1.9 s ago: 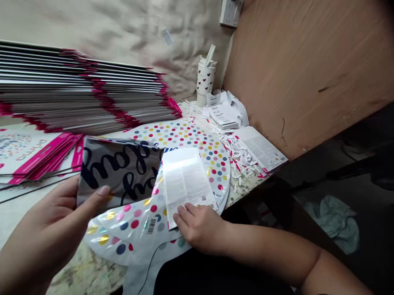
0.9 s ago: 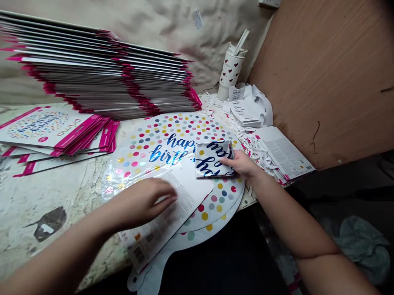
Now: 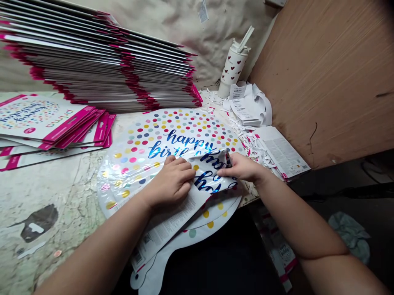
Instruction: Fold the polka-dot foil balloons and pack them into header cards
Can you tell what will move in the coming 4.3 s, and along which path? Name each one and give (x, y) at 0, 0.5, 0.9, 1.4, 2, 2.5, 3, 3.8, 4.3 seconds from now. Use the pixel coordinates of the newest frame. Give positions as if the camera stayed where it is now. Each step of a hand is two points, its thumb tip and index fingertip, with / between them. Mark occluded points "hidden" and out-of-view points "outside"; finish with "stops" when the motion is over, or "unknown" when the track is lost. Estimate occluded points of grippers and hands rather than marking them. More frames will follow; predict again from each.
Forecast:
white and pink card sleeve: (171, 215) (180, 214) (178, 205) (192, 192) (204, 211) (205, 209) (206, 207) (204, 198) (209, 199)
left hand: (189, 183)/(191, 186) (196, 183)/(194, 186) (194, 173)/(190, 175) (181, 176)/(159, 146) (179, 189)/(180, 204) (184, 188)/(184, 210) (186, 189)/(186, 205) (186, 190)/(188, 211) (205, 197)/(204, 224)
right hand: (217, 175)/(215, 169) (205, 169)/(207, 166) (199, 172)/(197, 174) (204, 167)/(198, 148) (183, 184)/(184, 184) (187, 187)/(189, 190) (205, 176)/(200, 176) (227, 171)/(227, 175) (206, 191)/(206, 194)

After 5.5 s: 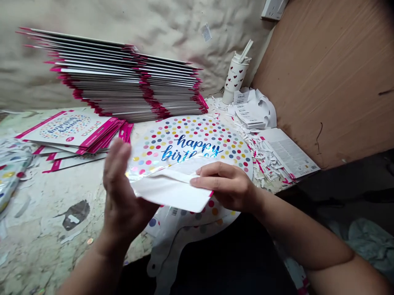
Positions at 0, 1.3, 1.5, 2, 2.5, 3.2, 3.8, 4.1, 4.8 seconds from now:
white and pink card sleeve: (175, 187) (178, 174) (180, 172) (187, 181) (191, 177) (71, 129) stops
polka-dot happy birthday foil balloon: (188, 154) (188, 154) (188, 154) (188, 154) (188, 154) (186, 158) (191, 166) (189, 161) (187, 164)
left hand: (167, 187)/(164, 165) (172, 195)/(171, 197) (170, 193)/(170, 191) (170, 193)/(169, 188) (130, 200)/(134, 179) (178, 209)/(184, 192) (190, 210)/(185, 215) (129, 203)/(133, 184) (140, 208)/(156, 192)
right hand: (209, 185)/(191, 182) (186, 204)/(182, 197) (190, 205)/(184, 198) (212, 210)/(218, 214) (193, 176)/(185, 164) (201, 176)/(195, 171) (193, 215)/(191, 208) (199, 191)/(199, 198) (244, 173)/(234, 165)

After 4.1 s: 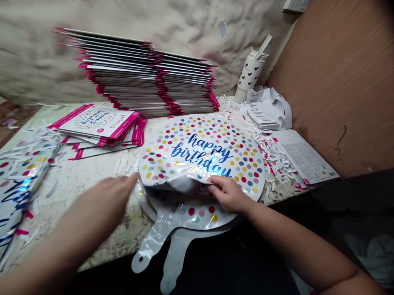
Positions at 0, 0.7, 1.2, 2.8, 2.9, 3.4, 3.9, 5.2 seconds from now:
polka-dot happy birthday foil balloon: (201, 157) (197, 162) (200, 143) (174, 143) (169, 143) (176, 125) (188, 140) (195, 184)
left hand: (143, 193)/(147, 176) (151, 199)/(166, 185) (166, 158)/(161, 148) unknown
right hand: (208, 188)/(208, 195) (255, 173)/(245, 165) (237, 135)/(245, 140) (165, 176)/(148, 160) (168, 172)/(156, 159) (168, 152)/(166, 153) (216, 175)/(204, 173) (219, 193)/(208, 190)

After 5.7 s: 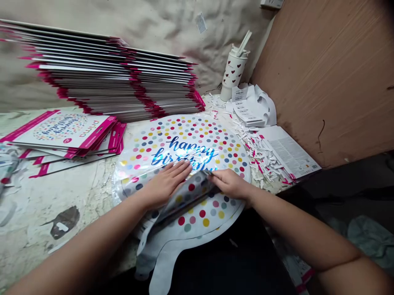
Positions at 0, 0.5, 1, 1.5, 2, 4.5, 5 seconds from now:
polka-dot happy birthday foil balloon: (175, 193) (168, 183) (169, 185) (197, 199) (208, 200) (196, 189) (226, 156)
white and pink card sleeve: (291, 152) (291, 152) (291, 152) (291, 152) (291, 152) (291, 152) (184, 208)
left hand: (182, 184)/(191, 169) (177, 215)/(177, 186) (183, 219)/(182, 190) (179, 206)/(192, 189) (185, 209)/(191, 208) (178, 200)/(182, 178) (182, 220)/(192, 203)
right hand: (208, 178)/(211, 186) (196, 159)/(200, 164) (195, 185)/(191, 162) (216, 195)/(223, 161) (219, 202)/(214, 201) (212, 197)/(202, 182) (231, 156)/(230, 154)

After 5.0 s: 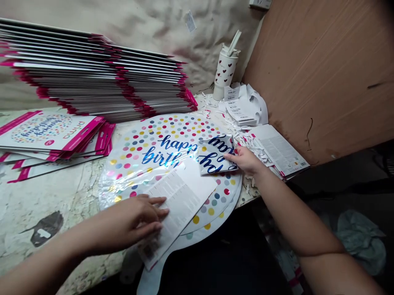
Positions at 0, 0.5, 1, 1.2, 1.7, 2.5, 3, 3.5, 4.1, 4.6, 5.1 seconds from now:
polka-dot happy birthday foil balloon: (217, 156) (214, 175) (207, 180) (202, 177) (180, 166) hidden hidden hidden hidden hidden hidden
white and pink card sleeve: (175, 209) (175, 219) (179, 216) (175, 212) (184, 182) (193, 196) (196, 204) (178, 182) (180, 198) (176, 180) (175, 172)
left hand: (172, 222)/(182, 204) (193, 179)/(193, 182) (190, 184)/(192, 186) (185, 180)/(186, 181) (175, 182)/(158, 154) (177, 193)/(175, 216) (180, 197)/(179, 223) (168, 195)/(170, 206) (150, 219)/(158, 210) (171, 227)/(180, 217) (168, 194)/(157, 185)
right hand: (222, 156)/(222, 153) (219, 174)/(218, 173) (202, 177)/(200, 174) (197, 180)/(194, 176) (193, 183)/(190, 165) (187, 175)/(185, 178) (183, 186)/(179, 187) (226, 202)/(227, 193) (197, 201)/(183, 202) (194, 215)/(188, 212) (193, 201)/(183, 183)

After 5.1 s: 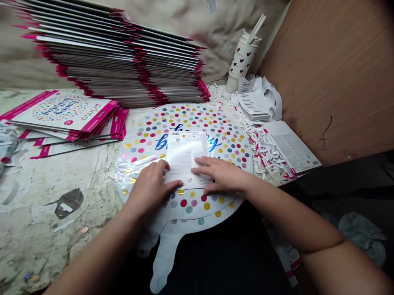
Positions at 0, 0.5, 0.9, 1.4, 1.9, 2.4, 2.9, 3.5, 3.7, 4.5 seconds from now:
white and pink card sleeve: (188, 160) (182, 162) (187, 162) (199, 158) outside (55, 107) stops
left hand: (181, 180)/(170, 171) (176, 186)/(178, 191) (178, 184)/(180, 185) (175, 190)/(170, 166) (13, 154)/(20, 131) (157, 180)/(164, 168) (190, 201)/(182, 206) (126, 200)/(116, 170) (149, 198)/(164, 182) unknown
right hand: (205, 189)/(195, 170) (193, 192)/(187, 182) (186, 199)/(188, 183) (235, 176)/(235, 161) (201, 155)/(199, 139) (207, 164)/(203, 161) (199, 196)/(198, 190) (206, 184)/(207, 190) (217, 202)/(201, 188) (239, 134)/(241, 143)

